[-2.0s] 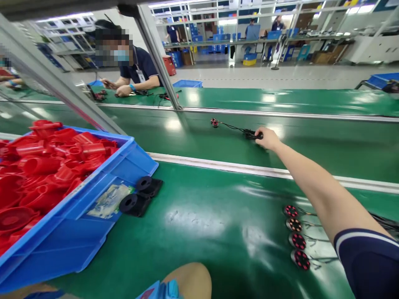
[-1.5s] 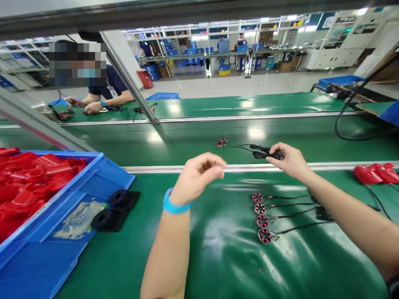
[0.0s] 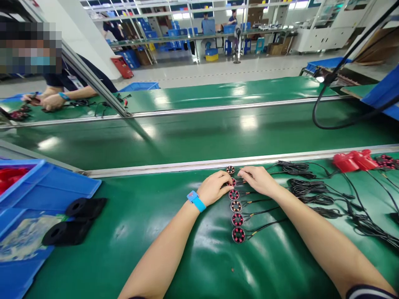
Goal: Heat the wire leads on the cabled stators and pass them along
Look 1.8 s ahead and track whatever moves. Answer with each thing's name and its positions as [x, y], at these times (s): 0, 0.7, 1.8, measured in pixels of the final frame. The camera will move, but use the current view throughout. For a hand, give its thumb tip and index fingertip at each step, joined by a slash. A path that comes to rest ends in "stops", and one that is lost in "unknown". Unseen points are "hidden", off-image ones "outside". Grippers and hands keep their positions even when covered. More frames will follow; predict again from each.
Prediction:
left hand: [233, 186]/[233, 185] [233, 187]/[233, 185] [231, 174]/[230, 164]
right hand: [240, 172]/[239, 178] [238, 177]/[238, 180] [238, 160]/[235, 164]

